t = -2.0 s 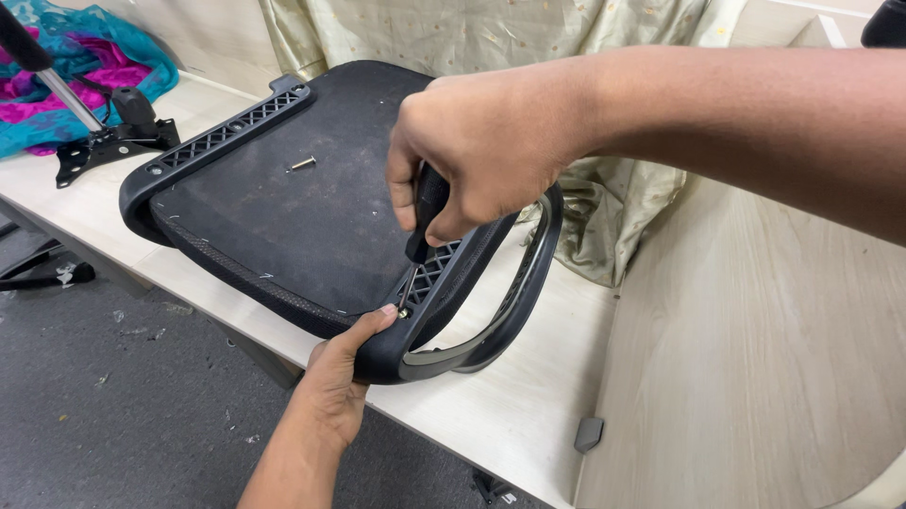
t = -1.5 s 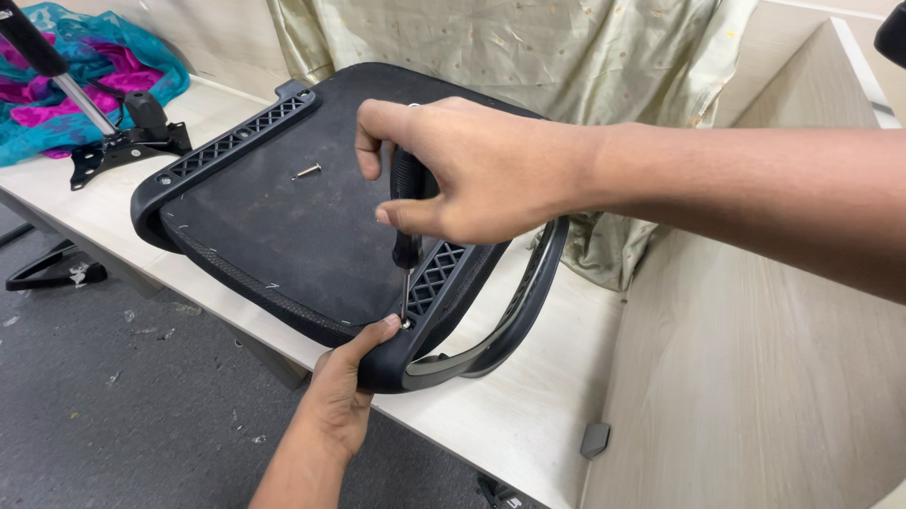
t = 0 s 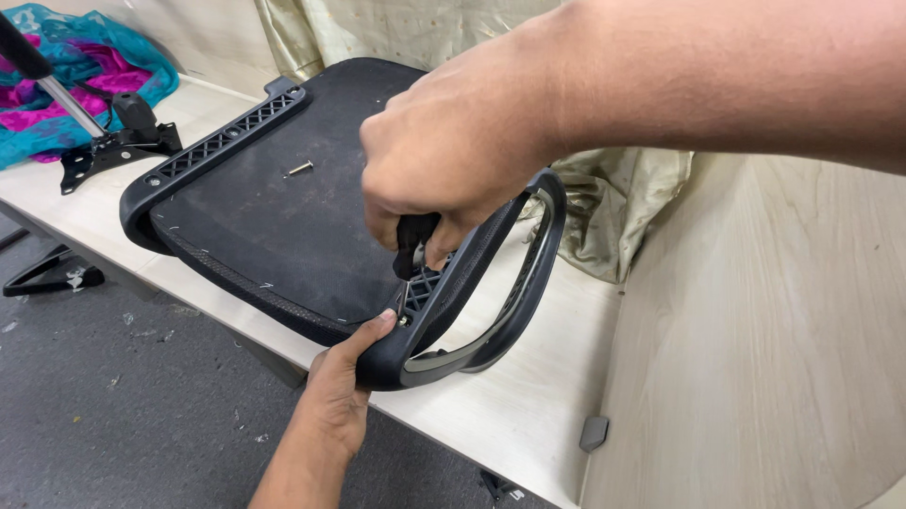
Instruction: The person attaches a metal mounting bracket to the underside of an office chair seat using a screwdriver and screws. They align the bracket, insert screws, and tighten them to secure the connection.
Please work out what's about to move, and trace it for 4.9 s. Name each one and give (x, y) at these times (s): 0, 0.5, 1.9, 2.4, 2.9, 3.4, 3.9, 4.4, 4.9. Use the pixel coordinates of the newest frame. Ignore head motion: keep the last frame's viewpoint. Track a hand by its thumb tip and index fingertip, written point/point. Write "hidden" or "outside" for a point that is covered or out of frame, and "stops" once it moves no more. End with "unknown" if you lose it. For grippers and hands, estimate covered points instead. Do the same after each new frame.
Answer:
black-handled screwdriver: (408, 257) (405, 278) (396, 302) hidden hidden hidden (411, 307) (450, 265) (416, 244)
left hand: (385, 318)/(396, 337) (389, 320)/(398, 338) (391, 321)/(399, 344) (396, 315)/(403, 342) (392, 318)/(398, 347) (391, 319)/(390, 345) (392, 320)/(397, 343) (382, 319)/(389, 354) (316, 310)/(349, 349)
right hand: (431, 279)/(426, 246) (408, 252)/(446, 237) (396, 254)/(406, 228) (437, 266)/(463, 229) (460, 289)/(478, 280) (435, 300)/(454, 290) (439, 277)/(452, 277) (474, 278)/(471, 256) (447, 243)/(443, 233)

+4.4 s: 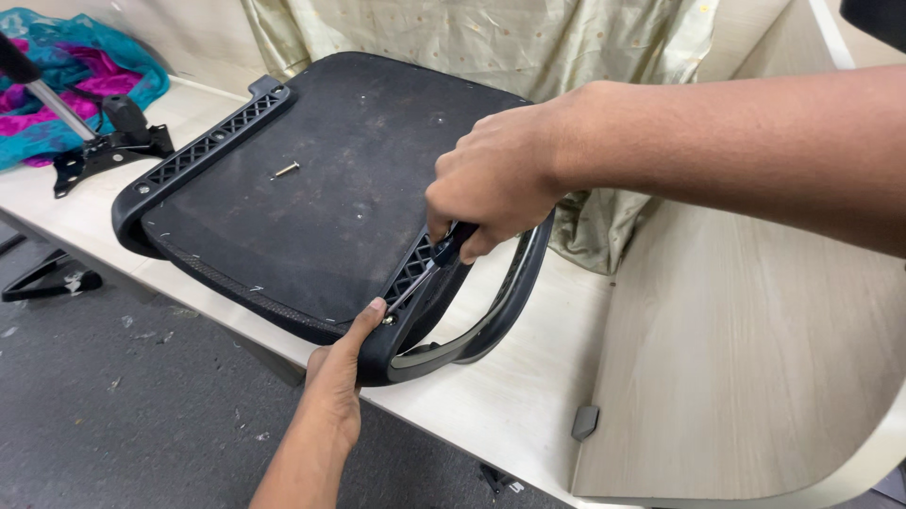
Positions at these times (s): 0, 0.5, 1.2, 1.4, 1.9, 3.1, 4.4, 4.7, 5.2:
black-handled screwdriver: (444, 252) (411, 233) (330, 211) (315, 202) (308, 172) (275, 146) (275, 170) (254, 159) (254, 159)
left hand: (379, 309)/(387, 343) (313, 302)/(348, 340) (136, 268)/(165, 283) (100, 236)/(112, 254) (165, 197)/(134, 187) (227, 179)/(214, 190) (182, 193)/(168, 159) (159, 190)/(161, 176) (90, 201)/(110, 195)
right hand: (469, 264)/(465, 243) (441, 231)/(437, 221) (328, 223)/(342, 224) (306, 218)/(306, 200) (300, 184)/(287, 155) (241, 145)/(249, 164) (245, 175)/(291, 156) (248, 172)/(264, 154) (113, 173)/(99, 157)

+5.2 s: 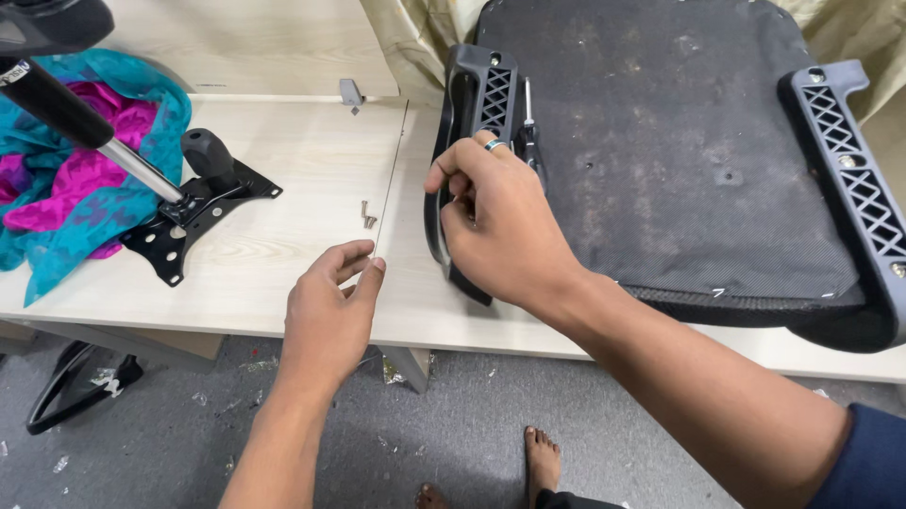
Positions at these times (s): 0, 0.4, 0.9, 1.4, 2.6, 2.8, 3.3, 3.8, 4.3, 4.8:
chair base with gas lift and metal mounting bracket: (147, 173) (147, 173) (147, 173) (147, 173) (147, 173) (147, 173) (147, 173) (124, 161) (111, 156) (111, 157)
left hand: (379, 262)/(369, 247) (227, 317)/(229, 299) (134, 332)/(144, 316) (91, 328)/(98, 315) (172, 272)/(168, 258) (179, 261)/(158, 242) (190, 259)/(168, 241) (162, 231)/(142, 208) (132, 162)/(143, 174) (134, 159)/(142, 177)
right hand: (461, 206)/(439, 190) (282, 266)/(251, 259) (207, 275)/(178, 269) (194, 272)/(173, 269) (180, 229)/(180, 221) (186, 213)/(188, 207) (191, 223)/(206, 227) (168, 216)/(168, 222) (154, 193)/(156, 204) (147, 201)/(148, 212)

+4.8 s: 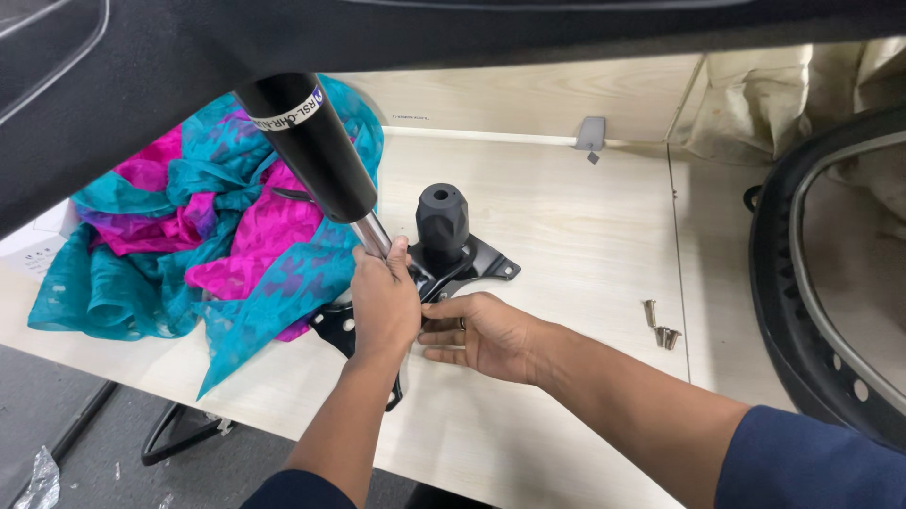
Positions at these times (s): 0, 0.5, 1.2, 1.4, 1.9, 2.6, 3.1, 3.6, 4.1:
chair base with gas lift and metal mounting bracket: (371, 233) (377, 229) (404, 237) (427, 241) (454, 248) (457, 259) (458, 258) (456, 259) (473, 259)
left hand: (400, 239)/(391, 255) (410, 236)/(406, 261) (438, 249)/(431, 274) (456, 249)/(428, 260) (498, 169)/(464, 171) (484, 167)/(476, 179) (484, 155)/(462, 176) (485, 160)/(463, 172) (517, 158)/(490, 173)
right hand: (422, 305)/(417, 316) (430, 313)/(417, 332) (445, 325)/(439, 333) (465, 330)/(453, 341) (487, 336)/(482, 345) (487, 332)/(485, 348) (473, 339)/(479, 352) (467, 355)/(468, 364) (490, 370)/(515, 372)

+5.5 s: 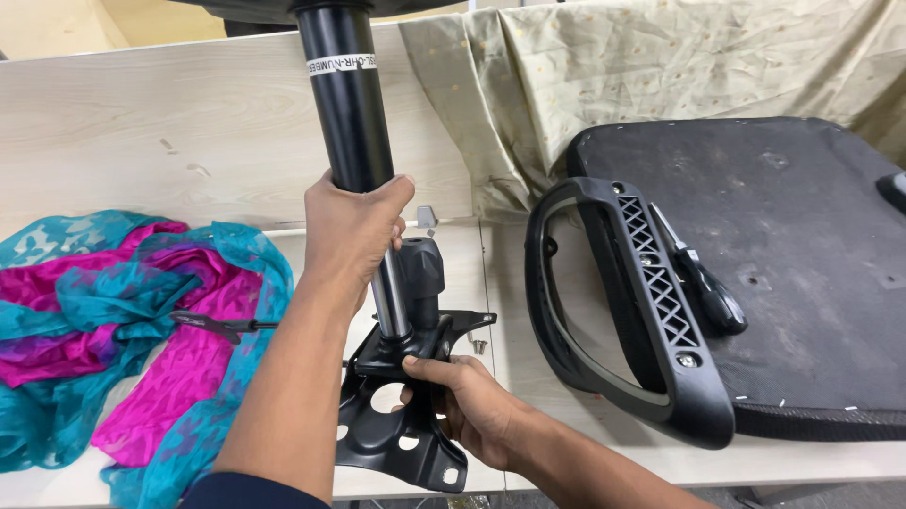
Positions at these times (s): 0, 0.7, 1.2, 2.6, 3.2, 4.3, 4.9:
chair base with gas lift and metal mounting bracket: (385, 280) (473, 289) (628, 251) (873, 142) outside outside outside
left hand: (408, 181)/(391, 195) (507, 152)/(485, 174) (712, 93)/(710, 133) outside outside outside outside
right hand: (408, 359)/(405, 385) (504, 380)/(503, 433) (633, 337)/(606, 382) (842, 239)/(799, 282) outside/(864, 250) (890, 167)/(864, 208) outside/(901, 212)

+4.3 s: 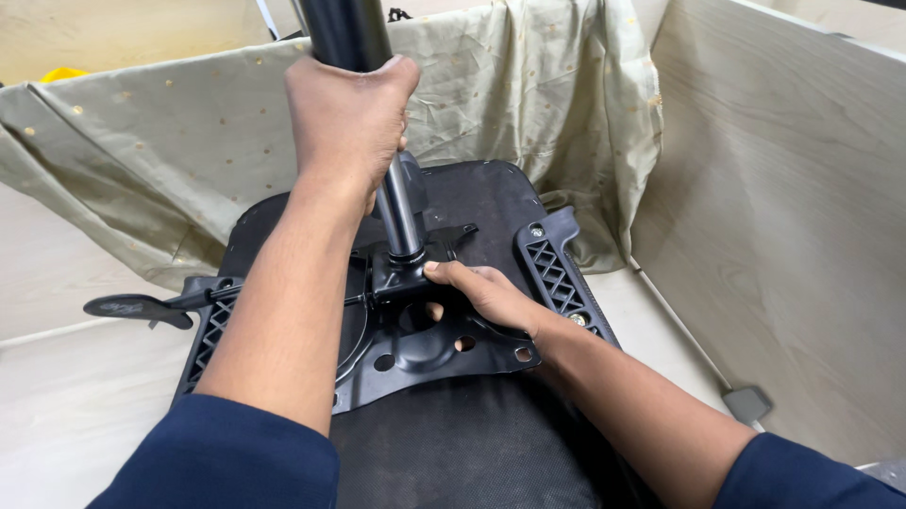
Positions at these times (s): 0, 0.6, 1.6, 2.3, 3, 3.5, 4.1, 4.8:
chair base with gas lift and metal mounting bracket: (396, 212) (410, 203) (409, 225) (416, 243) (404, 234) (394, 220) (397, 238) (394, 237)
left hand: (404, 70)/(398, 106) (409, 59)/(401, 83) (409, 80)/(379, 88) (398, 91)/(362, 93) (423, 139)/(362, 116) (359, 322)/(339, 303) (344, 383)/(343, 364) (327, 372)/(337, 364)
right hand: (428, 263)/(426, 304) (462, 302)/(470, 297) (496, 331)/(488, 308) (495, 340)/(485, 313) (500, 330)/(496, 317) (497, 329)/(492, 315) (493, 326)/(494, 313) (488, 326)/(490, 312)

